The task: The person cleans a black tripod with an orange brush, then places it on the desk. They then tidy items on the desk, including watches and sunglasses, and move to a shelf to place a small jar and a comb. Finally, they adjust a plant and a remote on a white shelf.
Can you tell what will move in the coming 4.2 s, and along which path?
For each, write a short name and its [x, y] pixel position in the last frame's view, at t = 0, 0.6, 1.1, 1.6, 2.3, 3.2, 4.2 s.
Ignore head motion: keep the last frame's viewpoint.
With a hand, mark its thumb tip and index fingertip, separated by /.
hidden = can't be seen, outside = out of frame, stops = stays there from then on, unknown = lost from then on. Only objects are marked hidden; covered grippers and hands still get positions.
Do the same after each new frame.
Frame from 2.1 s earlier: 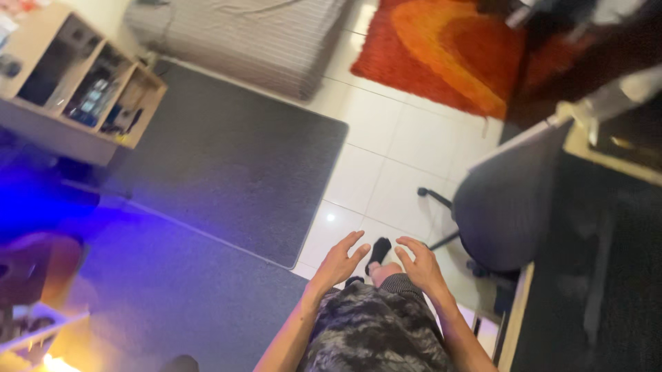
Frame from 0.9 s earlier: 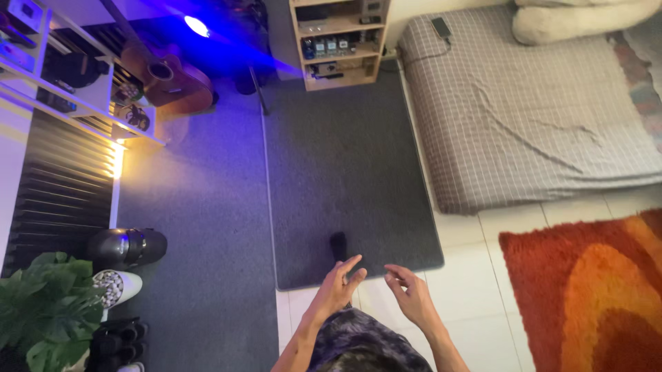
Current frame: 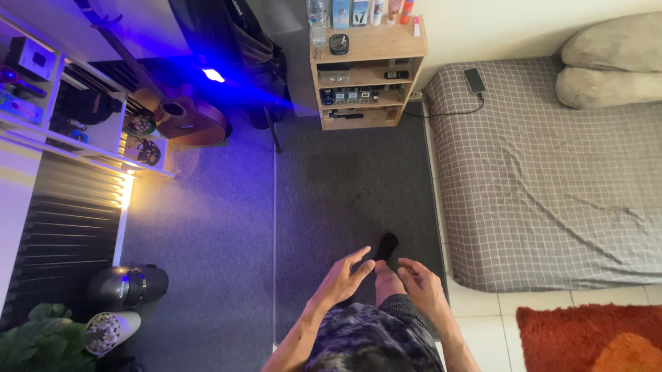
left hand: [373, 263]/[366, 247] [409, 174]/[396, 171] [412, 131]/[400, 129] [384, 66]/[375, 75] [345, 45]/[336, 37] [351, 77]/[337, 77] [332, 42]/[333, 48]
right hand: [402, 270]/[401, 260] [443, 175]/[441, 169] [440, 134]/[436, 132] [414, 73]/[412, 75] [374, 28]/[374, 26] [343, 54]/[339, 33] [354, 43]/[341, 18]

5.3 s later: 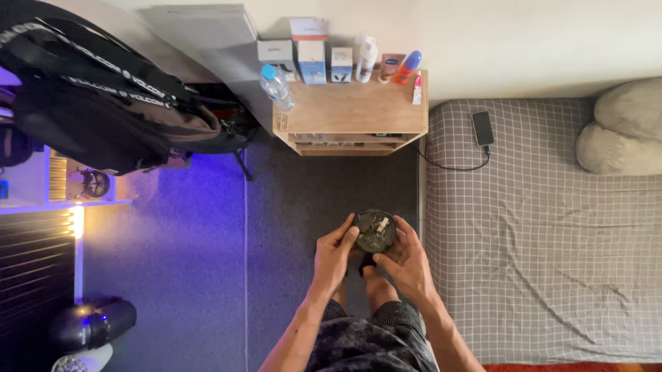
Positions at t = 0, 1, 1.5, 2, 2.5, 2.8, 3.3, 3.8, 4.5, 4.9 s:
round black ashtray: [374, 230] [372, 198] [365, 180] [354, 178] [353, 178] [358, 171] [361, 154] [364, 151] stops
left hand: [355, 229]/[354, 216] [359, 202]/[358, 198] [353, 181]/[353, 178] [347, 176]/[347, 173] [347, 176]/[348, 173] [354, 170]/[352, 164] [362, 158]/[357, 147] [363, 155]/[360, 145] [361, 150]/[361, 141] [363, 150]/[363, 140]
right hand: [376, 257]/[394, 216] [373, 219]/[386, 198] [364, 194]/[376, 177] [355, 187]/[364, 172] [356, 185]/[365, 173] [360, 177]/[368, 167] [364, 158]/[368, 150] [366, 155]/[372, 149] [372, 151]/[374, 146] [370, 148]/[374, 143]

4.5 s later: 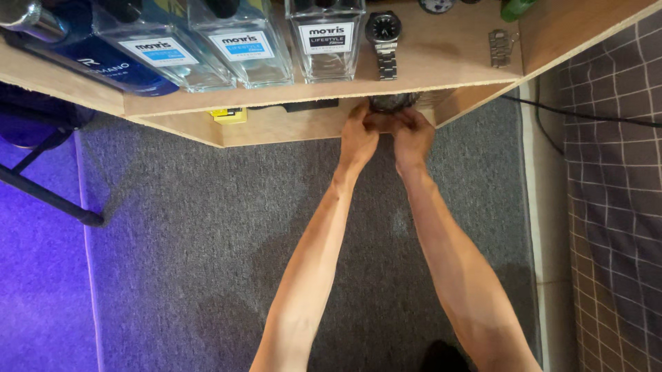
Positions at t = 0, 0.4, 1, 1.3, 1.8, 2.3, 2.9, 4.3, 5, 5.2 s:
black comb: [298, 105] [298, 105] [293, 105] [294, 108] [324, 146] [370, 190] hidden hidden hidden hidden
left hand: [370, 121]/[368, 98] [374, 120]/[372, 95] [304, 116]/[303, 98] [300, 112]/[302, 103] [315, 148]/[320, 140] [358, 187]/[351, 168] unknown
right hand: [396, 121]/[399, 109] [391, 114]/[401, 103] [378, 135]/[379, 124] [377, 143]/[379, 131] [372, 158]/[370, 142] [382, 181]/[388, 149] unknown

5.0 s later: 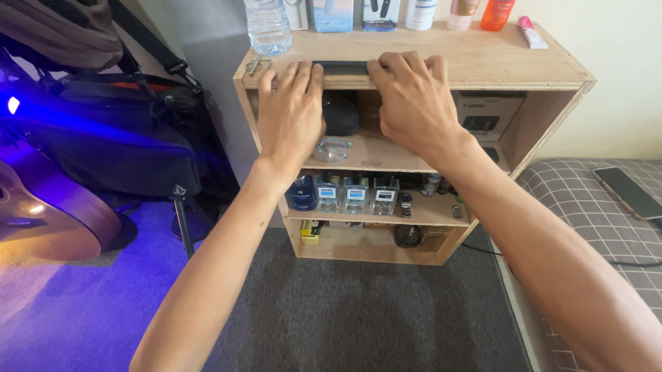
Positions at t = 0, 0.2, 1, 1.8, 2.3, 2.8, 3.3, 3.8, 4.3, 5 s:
black comb: [362, 68] [359, 66] [357, 66] [355, 65] [357, 68] [360, 67] [353, 36] stops
left hand: [307, 94]/[316, 66] [302, 94]/[311, 63] [303, 95]/[310, 63] [301, 97]/[308, 63] [302, 103]/[307, 67] [304, 110]/[310, 74] [280, 142]/[284, 70] outside/[327, 299] unknown
right hand: [392, 103]/[375, 65] [389, 101]/[372, 61] [389, 102]/[371, 60] [387, 102]/[371, 58] [386, 108]/[371, 65] [384, 107]/[373, 58] [514, 98]/[523, 52] outside unknown

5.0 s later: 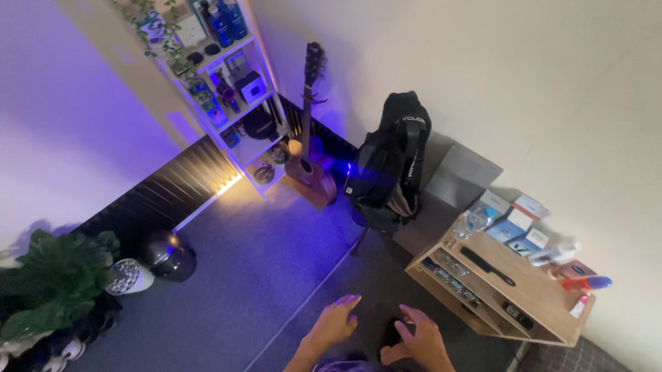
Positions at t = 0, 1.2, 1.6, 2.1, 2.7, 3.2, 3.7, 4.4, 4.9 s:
left hand: [353, 319]/[357, 295] [348, 249]/[338, 242] [308, 219]/[301, 214] [244, 196]/[239, 190] [224, 173]/[221, 170] [206, 118]/[201, 116] [195, 111]/[192, 108] [181, 106]/[181, 104] [183, 98]/[182, 94]
right hand: [398, 323]/[402, 305] [369, 250]/[360, 235] [335, 226]/[328, 213] [282, 204]/[280, 192] [260, 174]/[260, 166] [228, 80]/[227, 78] [189, 27]/[190, 29] [192, 26]/[192, 23] [190, 23]/[191, 22]

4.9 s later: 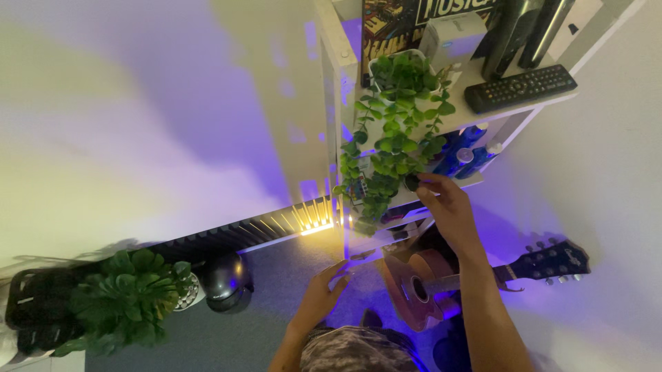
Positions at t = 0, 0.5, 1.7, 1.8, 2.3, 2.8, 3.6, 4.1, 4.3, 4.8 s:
small silver ring: hidden hidden hidden hidden hidden hidden hidden [377, 253] [378, 249] [409, 176]
left hand: [349, 278]/[348, 258] [353, 276]/[350, 258] [336, 271]/[334, 258] [334, 270]/[333, 257] [348, 230]/[351, 224] [352, 218]/[356, 207] [351, 232]/[355, 227] [371, 256]/[371, 238] [373, 257]/[372, 239] [366, 266]/[365, 244]
right hand: [422, 191]/[421, 179] [456, 201]/[456, 194] [393, 225]/[393, 216] [391, 226]/[392, 218] [393, 251]/[393, 242] [405, 267]/[408, 261] [400, 263]/[401, 256] [387, 260]/[382, 249] [386, 261]/[383, 253] [454, 138]/[458, 133]

